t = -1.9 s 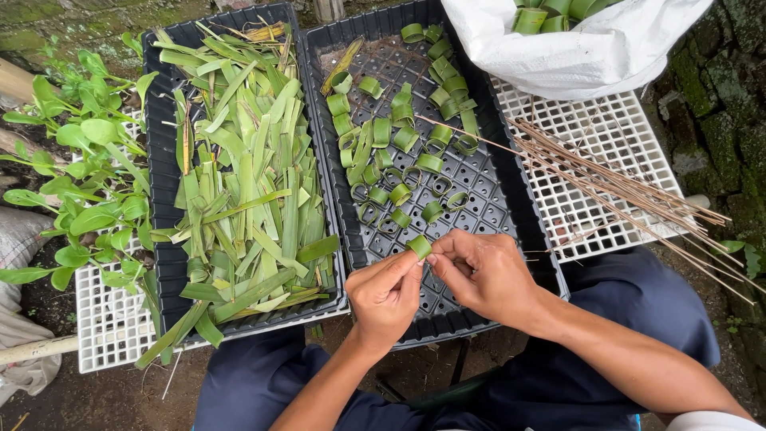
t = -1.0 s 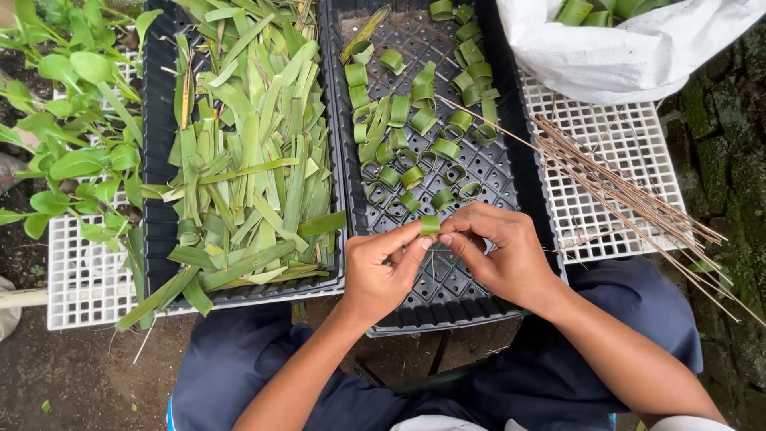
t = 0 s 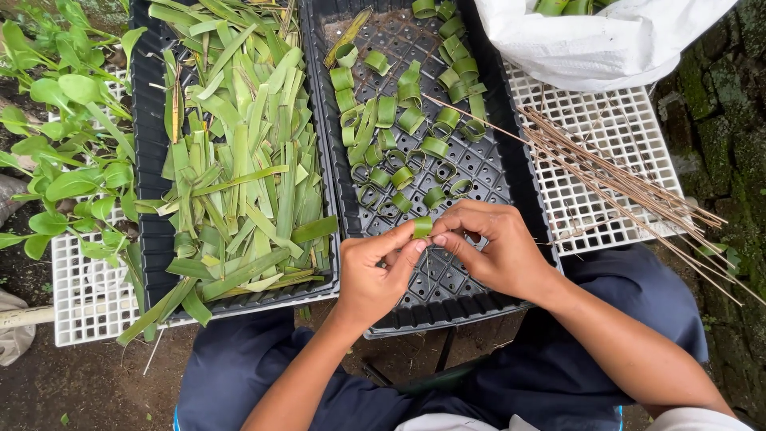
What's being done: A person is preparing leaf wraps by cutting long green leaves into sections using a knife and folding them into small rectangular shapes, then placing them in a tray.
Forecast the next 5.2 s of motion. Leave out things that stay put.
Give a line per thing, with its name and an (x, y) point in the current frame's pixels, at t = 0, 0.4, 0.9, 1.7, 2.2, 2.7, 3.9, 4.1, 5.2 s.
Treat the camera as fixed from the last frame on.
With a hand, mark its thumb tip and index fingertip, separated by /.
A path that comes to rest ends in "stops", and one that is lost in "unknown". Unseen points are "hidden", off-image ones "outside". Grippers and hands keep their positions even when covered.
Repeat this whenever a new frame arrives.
left hand: (415, 243)/(420, 220) (420, 244)/(422, 218) (415, 239)/(422, 220) (410, 233)/(414, 215) (416, 230)/(424, 219) (420, 237)/(413, 209) (420, 241)/(424, 241) (419, 244)/(426, 245) (421, 241)/(427, 239)
right hand: (435, 232)/(430, 238) (434, 236)/(430, 239) (437, 235)/(425, 232) (437, 227)/(423, 222) (438, 236)/(432, 239) (433, 232)/(431, 231) (427, 243)/(427, 245) (426, 247)/(428, 250) (439, 240)/(437, 240)

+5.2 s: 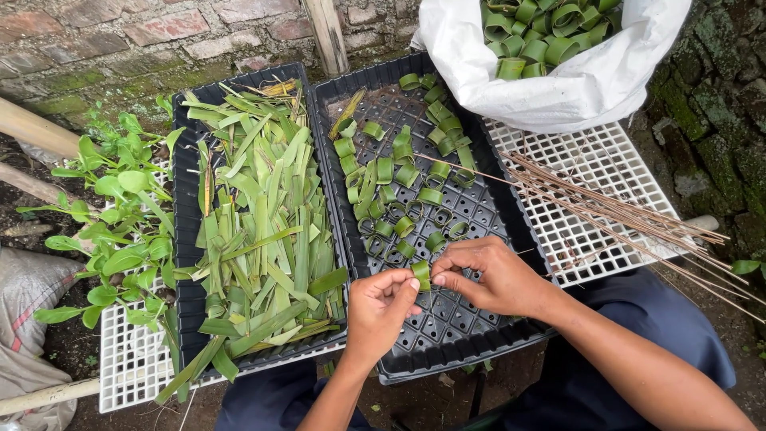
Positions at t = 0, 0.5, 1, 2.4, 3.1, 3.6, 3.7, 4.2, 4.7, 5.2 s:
small rolled green leaf ring: (420, 274) (422, 273) (418, 271) (410, 268) (403, 247) stops
thin wooden pinning stick: (493, 278) (497, 276) (493, 277) (484, 279) (496, 265) (479, 269) (479, 269) (481, 267) (490, 268) (484, 267)
left hand: (418, 283)/(424, 280) (422, 284)/(429, 279) (423, 282)/(423, 286) (411, 280)/(415, 288) (408, 274)/(410, 259) (410, 272)/(415, 269) (408, 273)/(413, 274) (287, 255)/(283, 267) (271, 264)/(280, 267) (286, 262)/(289, 254)
right hand: (431, 280)/(431, 281) (434, 278)/(434, 278) (438, 275)/(441, 278) (430, 273)/(437, 271) (449, 248)/(454, 266) (438, 273)/(432, 265) (438, 276)/(432, 269) (442, 271)/(441, 269) (449, 273)/(450, 269) (441, 276)/(439, 272)

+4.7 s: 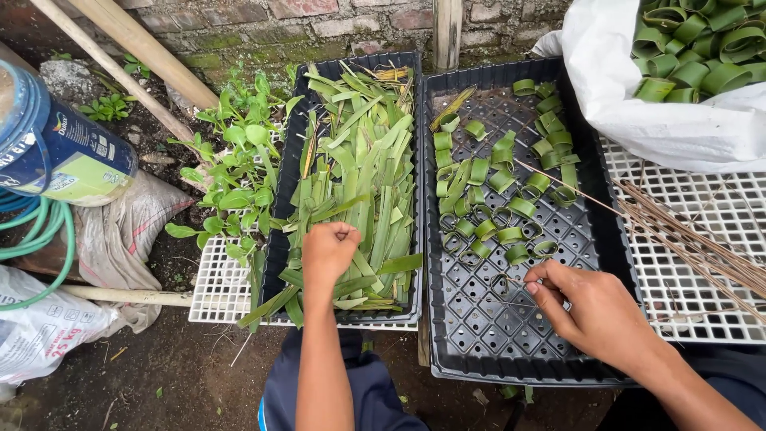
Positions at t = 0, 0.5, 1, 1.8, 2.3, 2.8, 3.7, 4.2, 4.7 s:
thin wooden pinning stick: (580, 297) (573, 294) (575, 296) (601, 302) (588, 310) (576, 314) (579, 308) (585, 309) (564, 304)
short green leaf strip: (364, 192) (369, 197) (409, 207) (526, 277) (494, 312) (473, 298) (490, 287) (392, 251) (371, 269)
left hand: (356, 236)/(363, 241) (372, 237)/(375, 231) (407, 251)/(412, 247) (500, 306)/(503, 305) (479, 272)/(476, 264) (474, 269)/(479, 267) (474, 270)/(489, 265) (373, 226)/(368, 211) (352, 164)/(348, 171)
right hand: (533, 290)/(533, 286) (522, 291)/(521, 287) (520, 292)/(523, 282) (531, 278)/(545, 295) (502, 317)/(493, 321) (487, 333)/(477, 330) (493, 300)/(500, 308) (515, 296)/(512, 280) (492, 306)/(493, 311)

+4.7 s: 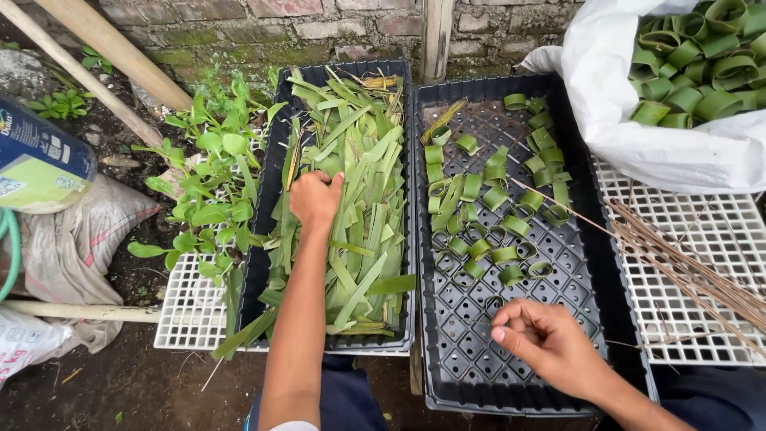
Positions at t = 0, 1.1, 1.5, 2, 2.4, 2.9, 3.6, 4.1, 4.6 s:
thin wooden pinning stick: (569, 334) (579, 341) (578, 335) (581, 348) (579, 339) (564, 337) hidden hidden (571, 342)
wide split green leaf strip: hidden hidden (319, 181) (297, 163) (428, 263) (353, 259) (353, 259) (353, 259) hidden
bunch of green leaf strips: (329, 198) (329, 198) (329, 198) (329, 198) (329, 198) (329, 198) (336, 178) (262, 132) (290, 272)
dark knife blade: hidden hidden hidden hidden hidden hidden hidden (280, 83) (399, 220)
left hand: (339, 176)/(335, 183) (312, 191)/(314, 188) (328, 157)/(320, 164) (293, 173)/(298, 167) (421, 262)/(424, 257) (321, 185)/(325, 179) (361, 184)/(353, 167) (269, 100)/(265, 77) (309, 228)/(300, 211)
right hand: (494, 335)/(495, 339) (490, 351)/(492, 359) (494, 347)/(500, 353) (491, 356)/(493, 362) (486, 326)/(480, 321) (481, 330)/(479, 333) (492, 320)/(488, 316) (496, 333)/(493, 327) (497, 336)/(493, 331)

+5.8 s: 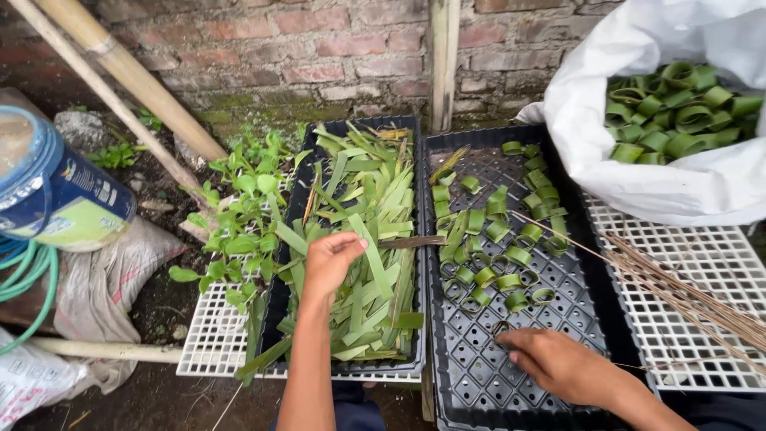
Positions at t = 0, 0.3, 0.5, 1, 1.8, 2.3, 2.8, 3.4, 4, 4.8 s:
thin wooden pinning stick: (574, 356) (580, 349) (589, 356) (580, 355) (585, 354) (579, 351) (584, 351) (590, 352) stops
long pale green leaf strip: (371, 255) (467, 307) (486, 325) (473, 262) (471, 300) (488, 318) (493, 313) (507, 324) (513, 327) (509, 317)
left hand: (366, 246)/(365, 236) (463, 289)/(462, 279) (481, 299)/(478, 285) (462, 283)/(458, 282) (473, 291)/(474, 287) (487, 306)/(483, 292) (482, 292)/(490, 286) (493, 316)/(512, 317) (504, 324)/(517, 325) (499, 321)/(503, 319)
right hand: (508, 356)/(495, 338) (501, 332)/(494, 317) (501, 346)/(498, 342) (492, 336)/(486, 304) (509, 332)/(502, 308) (502, 347)/(492, 338) (497, 335)/(496, 346) (506, 331)/(501, 344) (515, 326)/(504, 347) (514, 333)/(503, 344)

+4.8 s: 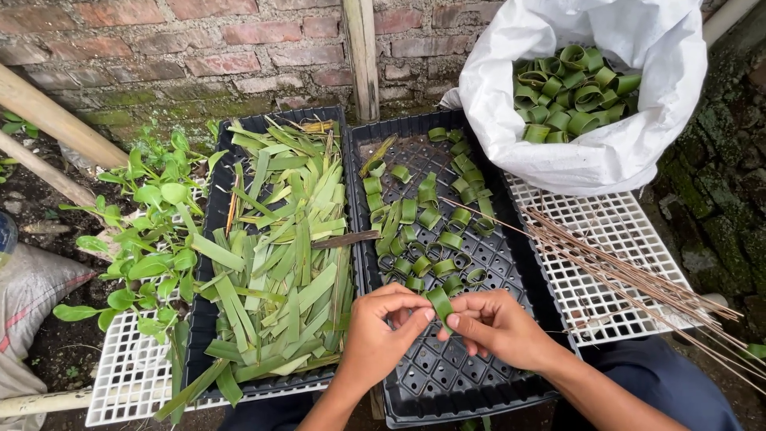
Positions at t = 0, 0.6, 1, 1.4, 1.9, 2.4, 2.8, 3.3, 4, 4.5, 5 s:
thin wooden pinning stick: (515, 330) (513, 330) (514, 329) (518, 328) (517, 327) (513, 324) (511, 324) (510, 324) (518, 326) (502, 321) (501, 321)
long pale green leaf strip: (440, 304) (440, 303) (440, 302) (441, 306) (439, 303) (432, 299) (431, 294) (433, 285) (384, 271) (409, 286) (421, 291)
left hand: (431, 310)/(434, 307) (436, 312)/(440, 304) (439, 314)/(443, 305) (451, 328)/(458, 300) (445, 312)/(453, 307) (437, 308)/(436, 314) (442, 307)/(440, 309) (440, 300)/(442, 297) (391, 285)/(391, 277) (414, 302)/(414, 299) (429, 303)/(433, 300)
right hand: (446, 319)/(437, 331) (444, 321)/(437, 335) (443, 322)/(436, 336) (447, 325)/(439, 337) (447, 321)/(432, 328) (442, 317)/(437, 313) (443, 302)/(438, 301) (440, 297)/(436, 295) (457, 327)/(462, 326) (453, 318)/(461, 328) (451, 311)/(441, 312)

